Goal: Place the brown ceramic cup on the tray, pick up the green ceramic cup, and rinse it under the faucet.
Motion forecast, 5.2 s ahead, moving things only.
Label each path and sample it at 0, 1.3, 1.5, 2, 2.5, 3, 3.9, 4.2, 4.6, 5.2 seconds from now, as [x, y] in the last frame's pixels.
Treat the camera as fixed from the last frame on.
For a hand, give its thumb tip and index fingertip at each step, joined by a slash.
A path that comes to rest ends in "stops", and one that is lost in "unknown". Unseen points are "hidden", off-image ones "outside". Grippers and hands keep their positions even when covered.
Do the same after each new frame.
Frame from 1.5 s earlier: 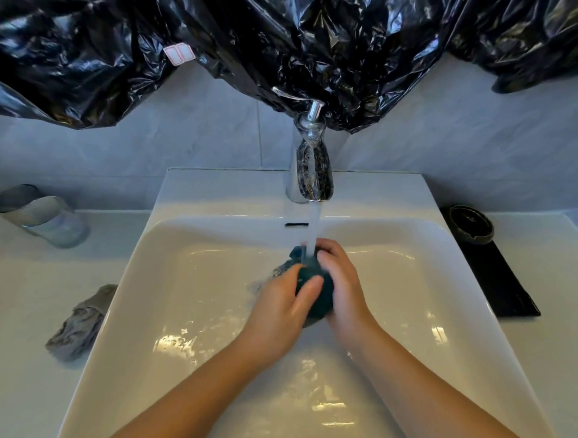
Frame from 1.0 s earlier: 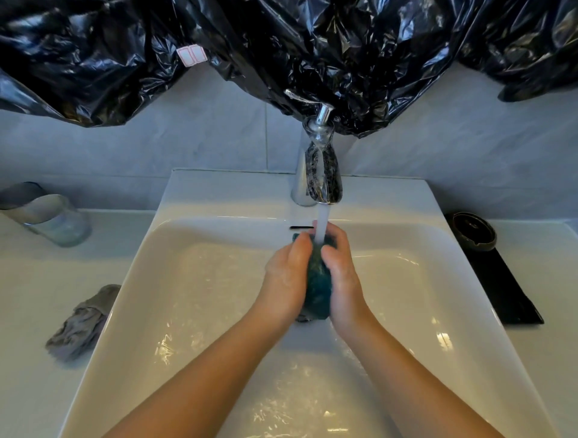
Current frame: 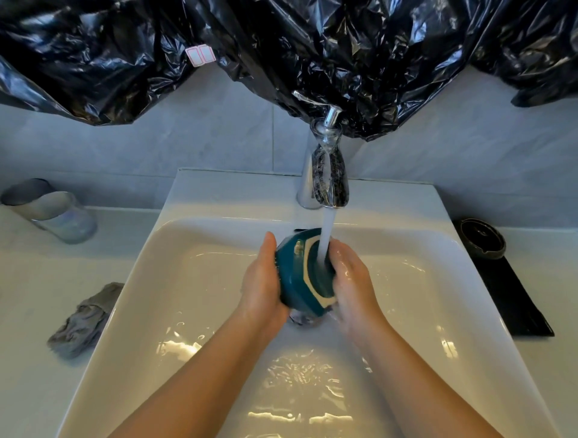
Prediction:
green faceted ceramic cup: [305, 272] [309, 273] [325, 261] [328, 267] [325, 265] [318, 285] [316, 272] [314, 266] [315, 263] [311, 269]
left hand: [272, 231]/[304, 243] [285, 233]/[298, 247] [340, 275]/[300, 223] [324, 249]/[312, 230] [302, 255]/[299, 230] [290, 262]/[307, 238] [286, 269]/[299, 259] [286, 282]/[296, 250] [295, 277]/[299, 236] [284, 285]/[298, 247]
right hand: [327, 242]/[310, 246] [323, 246]/[310, 261] [345, 243]/[323, 244] [342, 252]/[319, 250] [336, 246]/[320, 241] [334, 246]/[298, 264] [328, 274]/[324, 235] [332, 268]/[324, 232] [326, 271]/[330, 238] [316, 269]/[322, 234]

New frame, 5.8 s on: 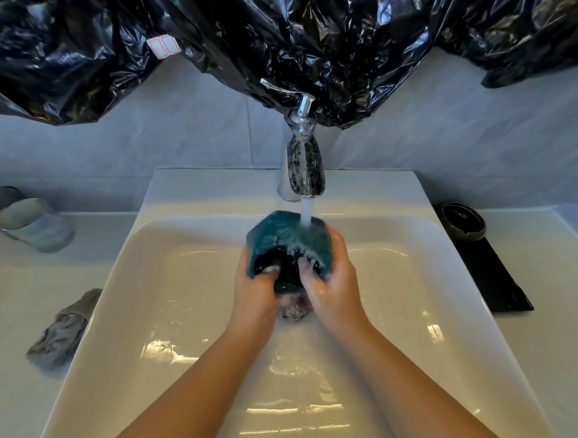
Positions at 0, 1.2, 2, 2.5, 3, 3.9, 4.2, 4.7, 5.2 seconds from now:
green faceted ceramic cup: [289, 251] [303, 252] [307, 257] [307, 259] [314, 251] [315, 251] [299, 252] [312, 256] [295, 264]
left hand: [282, 264]/[279, 234] [327, 278]/[317, 276] [306, 299]/[310, 258] [298, 295]/[289, 290] [332, 275]/[319, 279] [325, 286]/[316, 287] [331, 268]/[320, 272] [314, 295]/[303, 288] [270, 257]/[267, 231]
right hand: [301, 260]/[310, 223] [327, 237]/[291, 235] [332, 236]/[293, 233] [332, 233]/[287, 237] [345, 239]/[305, 233] [342, 231]/[299, 229] [328, 239]/[287, 239] [340, 235]/[295, 234] [323, 238]/[292, 247]

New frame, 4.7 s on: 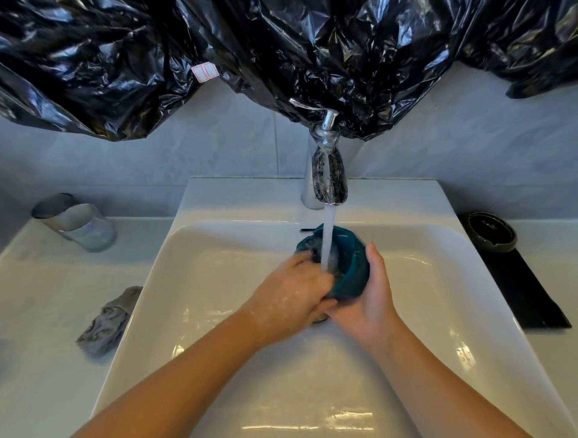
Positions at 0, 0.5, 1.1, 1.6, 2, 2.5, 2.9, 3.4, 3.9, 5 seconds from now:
green faceted ceramic cup: [334, 262] [317, 269] [320, 284] [326, 283] [327, 279] [330, 272] [322, 275] [324, 261] [316, 254] [307, 272]
chrome faucet lever: [308, 106] [308, 106] [308, 106] [308, 106] [308, 106] [308, 106] [307, 112] [293, 130] stops
left hand: [336, 300]/[324, 293] [293, 261]/[291, 237] [303, 267]/[302, 231] [301, 265]/[309, 245] [318, 276]/[310, 242] [301, 231]/[287, 203] [293, 161]/[299, 101] [308, 257]/[306, 261] [293, 274]/[294, 233] [287, 268]/[265, 233]
right hand: [362, 242]/[317, 240] [345, 245]/[314, 253] [324, 262]/[317, 255] [341, 258]/[344, 263] [344, 256]/[339, 257] [339, 261]/[324, 254] [334, 264]/[323, 252] [337, 255]/[339, 233] [330, 263]/[332, 234] [317, 268]/[315, 252]

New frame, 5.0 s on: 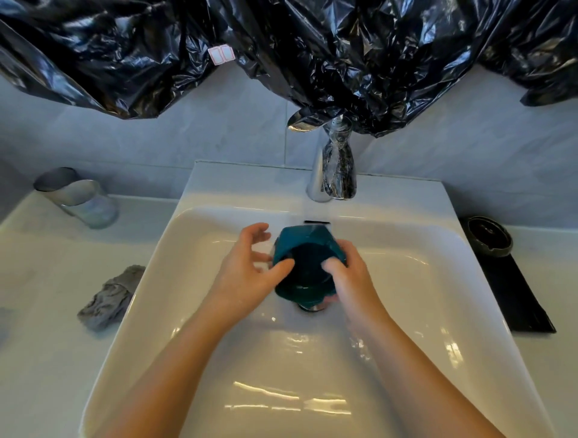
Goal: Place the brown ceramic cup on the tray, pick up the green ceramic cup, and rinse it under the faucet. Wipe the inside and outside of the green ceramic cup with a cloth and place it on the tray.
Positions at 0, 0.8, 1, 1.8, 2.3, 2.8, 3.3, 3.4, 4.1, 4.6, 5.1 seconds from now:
green faceted ceramic cup: [309, 264] [291, 276] [294, 272] [322, 269] [326, 266] [328, 264] [324, 258] [324, 257] [326, 254] [327, 259] [331, 259]
crumpled gray cloth: [110, 299] [126, 275] [123, 228] [320, 265] [315, 279] [311, 269] [306, 268] [310, 267] [309, 273] [317, 272] [307, 278]
left hand: [290, 258]/[270, 222] [118, 282]/[139, 269] [115, 225]/[134, 198] [301, 298]/[309, 287] [339, 301]/[338, 269] [345, 290]/[343, 266] [337, 280]/[336, 258] [335, 294]/[339, 276] [337, 287]/[334, 275] [340, 295]/[338, 273] [337, 273]/[343, 253]
right hand: [319, 261]/[318, 245] [304, 270]/[297, 268] [310, 259]/[301, 264] [326, 242]/[330, 260] [337, 244]/[309, 238] [332, 251]/[320, 228] [327, 253]/[320, 226] [335, 241]/[304, 241] [330, 248]/[314, 232] [331, 249]/[315, 233] [330, 253]/[330, 218]

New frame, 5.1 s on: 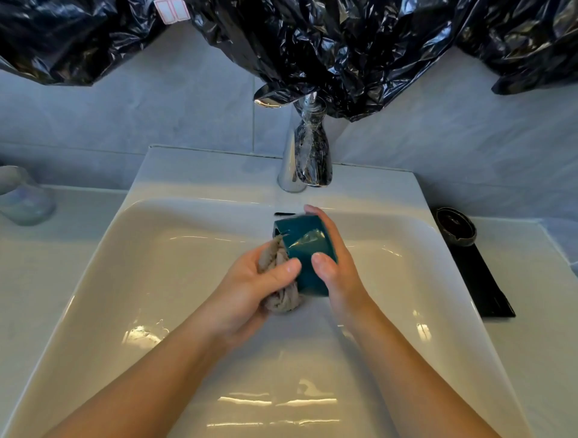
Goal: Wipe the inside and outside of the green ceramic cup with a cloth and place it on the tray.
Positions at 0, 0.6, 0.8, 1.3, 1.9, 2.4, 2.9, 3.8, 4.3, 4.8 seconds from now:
green faceted ceramic cup: [305, 254] [324, 248] [317, 247] [314, 250] [313, 244] [305, 251] [316, 244] [309, 249] [307, 253] [309, 248]
crumpled gray cloth: [278, 276] [305, 235] [309, 237] [303, 239] [301, 246] [295, 250] [299, 238] [291, 240] [287, 259] [298, 258]
left hand: [312, 269]/[317, 247] [298, 248]/[302, 216] [300, 237]/[303, 238] [295, 251]/[318, 235] [288, 232]/[296, 223] [288, 259]/[291, 239] [317, 228]/[294, 265] [297, 248]/[296, 255] [275, 223]/[277, 228] [313, 281]/[314, 219]
right hand: [304, 247]/[303, 209] [347, 225]/[304, 216] [342, 226]/[294, 215] [340, 226]/[296, 220] [337, 224]/[298, 218] [322, 229]/[286, 223] [334, 223]/[304, 212] [317, 238]/[302, 209] [317, 241]/[302, 210] [324, 228]/[290, 217]

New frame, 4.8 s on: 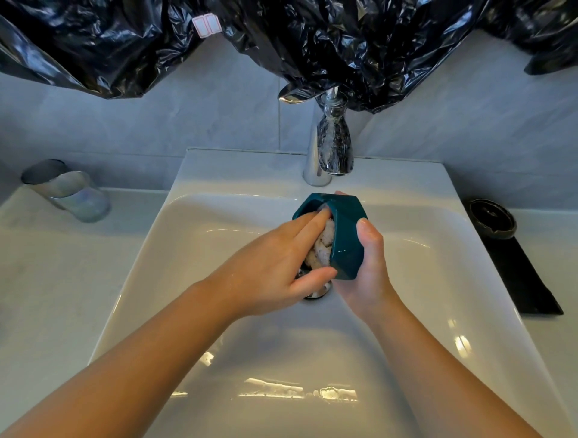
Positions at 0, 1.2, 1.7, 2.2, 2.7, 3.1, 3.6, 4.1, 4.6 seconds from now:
green faceted ceramic cup: [332, 235] [331, 237] [319, 247] [343, 227] [310, 232] [299, 239] [292, 254] [294, 277] [301, 257]
crumpled gray cloth: [322, 244] [267, 203] [310, 287] [255, 254] [265, 245] [254, 230] [254, 216] [272, 229] [264, 225]
left hand: [336, 265]/[337, 208] [282, 227]/[275, 194] [309, 264]/[315, 266] [244, 208]/[280, 242] [291, 245]/[285, 227] [290, 234]/[275, 222] [274, 233]/[269, 215] [282, 251]/[288, 231] [285, 250]/[278, 228]
right hand: [346, 214]/[315, 208] [361, 215]/[317, 208] [325, 234]/[312, 210] [382, 210]/[336, 199] [344, 215]/[326, 199] [322, 231]/[322, 208] [312, 240]/[313, 207] [302, 253]/[294, 226] [320, 239]/[305, 219]

